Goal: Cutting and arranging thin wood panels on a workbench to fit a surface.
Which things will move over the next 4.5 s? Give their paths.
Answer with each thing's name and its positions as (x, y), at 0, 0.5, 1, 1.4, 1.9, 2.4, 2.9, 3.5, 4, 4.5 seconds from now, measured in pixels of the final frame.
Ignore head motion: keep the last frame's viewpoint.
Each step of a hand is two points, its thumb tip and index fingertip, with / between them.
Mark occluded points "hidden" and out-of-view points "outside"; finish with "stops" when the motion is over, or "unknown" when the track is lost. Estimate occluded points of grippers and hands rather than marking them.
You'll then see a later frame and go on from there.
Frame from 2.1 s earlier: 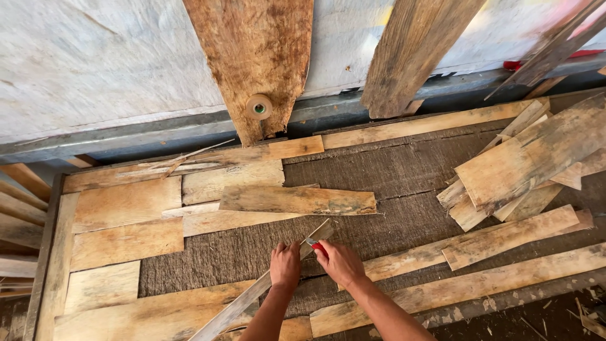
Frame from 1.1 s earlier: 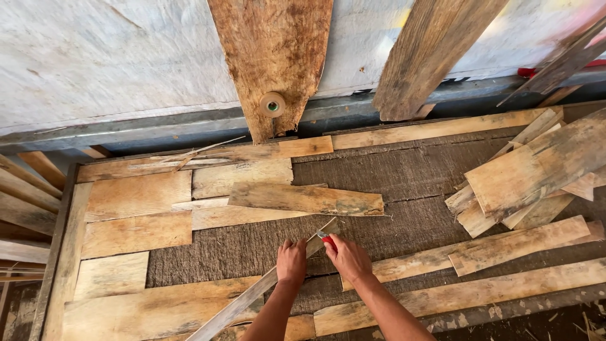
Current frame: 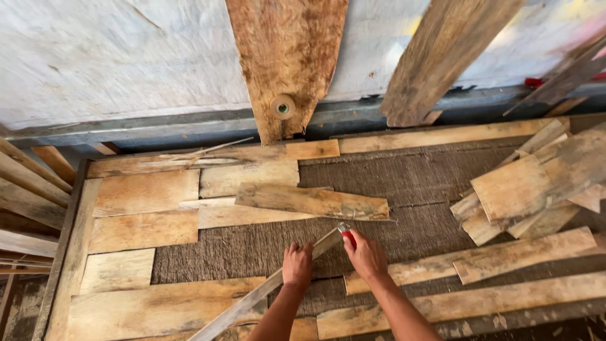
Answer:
red utility knife: (347, 236) (346, 237) (346, 234) (371, 230) (359, 250) (361, 253) (358, 250) (336, 249) (331, 247) (332, 246)
wide rectangular wood panel: (264, 288) (264, 287) (264, 288) (270, 286) (273, 282) (273, 282) (271, 288) (278, 277) (275, 276) (273, 277)
left hand: (305, 255)/(310, 247) (308, 254)/(310, 249) (306, 255)/(310, 250) (308, 259)/(313, 244) (309, 268)/(320, 247) (320, 273)/(304, 228) (317, 267)/(318, 244) (306, 259)/(313, 239) (304, 254)/(311, 236) (304, 254)/(310, 236)
right hand: (346, 237)/(350, 232) (345, 238)/(349, 232) (348, 234)/(350, 233) (365, 229)/(368, 237) (350, 238)/(353, 242) (357, 234)/(355, 239) (348, 238)/(350, 242) (337, 250)/(340, 253) (330, 248)/(336, 251) (329, 246)/(338, 246)

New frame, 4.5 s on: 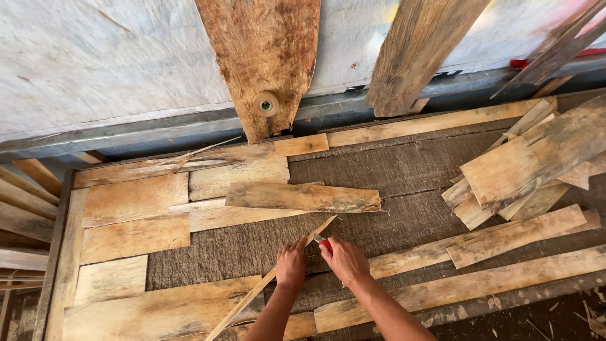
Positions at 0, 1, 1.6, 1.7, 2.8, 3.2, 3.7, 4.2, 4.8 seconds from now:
red utility knife: (325, 244) (327, 241) (343, 228) (344, 228) (320, 238) (342, 223) (319, 239) (331, 228) (334, 225)
right hand: (322, 244)/(331, 243) (326, 241)/(333, 245) (341, 229)/(348, 233) (341, 229)/(346, 231) (318, 241)/(322, 237) (339, 226)/(344, 225) (318, 241)/(322, 237) (331, 230)/(336, 229) (331, 228)/(337, 226)

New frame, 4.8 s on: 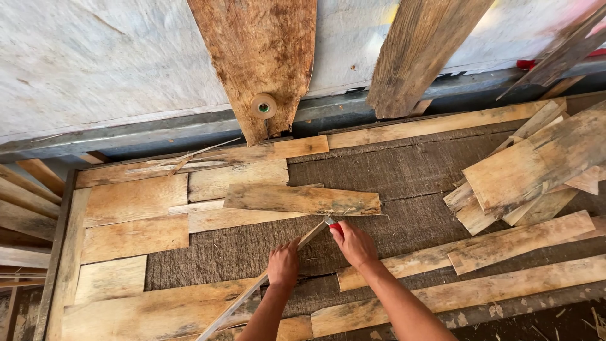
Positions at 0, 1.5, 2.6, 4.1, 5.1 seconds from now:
red utility knife: (334, 226) (326, 233) (360, 236) (332, 249) (327, 243)
wide rectangular wood panel: (261, 280) (260, 280) (263, 281) (243, 254) (242, 257)
left hand: (290, 254)/(298, 238) (290, 254)/(296, 238) (301, 266)/(312, 243) (244, 266)/(228, 243) (240, 274)/(225, 241)
right hand: (332, 230)/(338, 228) (324, 236)/(329, 235) (346, 226)/(347, 230) (320, 242)/(323, 241) (318, 250)/(324, 241)

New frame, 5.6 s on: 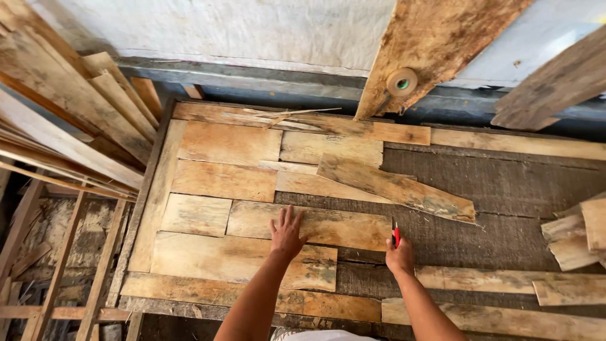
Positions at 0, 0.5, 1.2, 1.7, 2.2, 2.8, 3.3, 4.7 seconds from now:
red utility knife: (396, 236) (397, 237) (395, 237) (396, 237) (392, 238) (392, 240) (423, 238) (437, 230)
left hand: (309, 237)/(302, 209) (308, 241)/(302, 209) (309, 243)/(300, 209) (308, 242)/(298, 205) (310, 231)/(300, 205) (308, 230)/(300, 208) (344, 230)/(332, 220) (328, 224)/(332, 222)
right hand: (388, 238)/(394, 231) (392, 240)/(395, 233) (390, 238)/(395, 231) (389, 239)/(394, 232) (389, 242)/(395, 236) (388, 242)/(393, 233) (411, 237)/(409, 233) (437, 214)/(431, 218)

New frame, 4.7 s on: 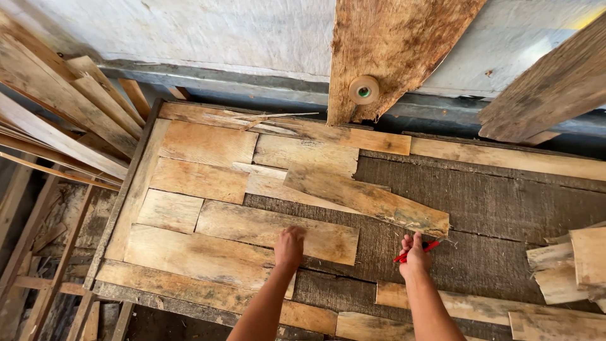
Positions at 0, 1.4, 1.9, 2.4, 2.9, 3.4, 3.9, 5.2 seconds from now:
red utility knife: (417, 251) (404, 249) (406, 248) (408, 246) (398, 262) (398, 272) (382, 260) (341, 192)
tapered dark-stained wood panel: (366, 200) (365, 199) (365, 201) (366, 199) (344, 234) (351, 230) (343, 230) (321, 202)
left hand: (299, 234)/(305, 232) (320, 214)/(317, 211) (314, 203)/(314, 209) (310, 202)/(315, 202) (281, 207)/(300, 209) (287, 226)/(285, 223) (290, 228)/(291, 231) (283, 223)/(270, 205)
right hand: (418, 233)/(411, 237) (406, 231)/(401, 232) (407, 231)/(404, 235) (410, 229)/(407, 231) (409, 241)/(400, 246) (404, 250)/(393, 255) (369, 259)/(377, 272) (336, 198)/(339, 197)

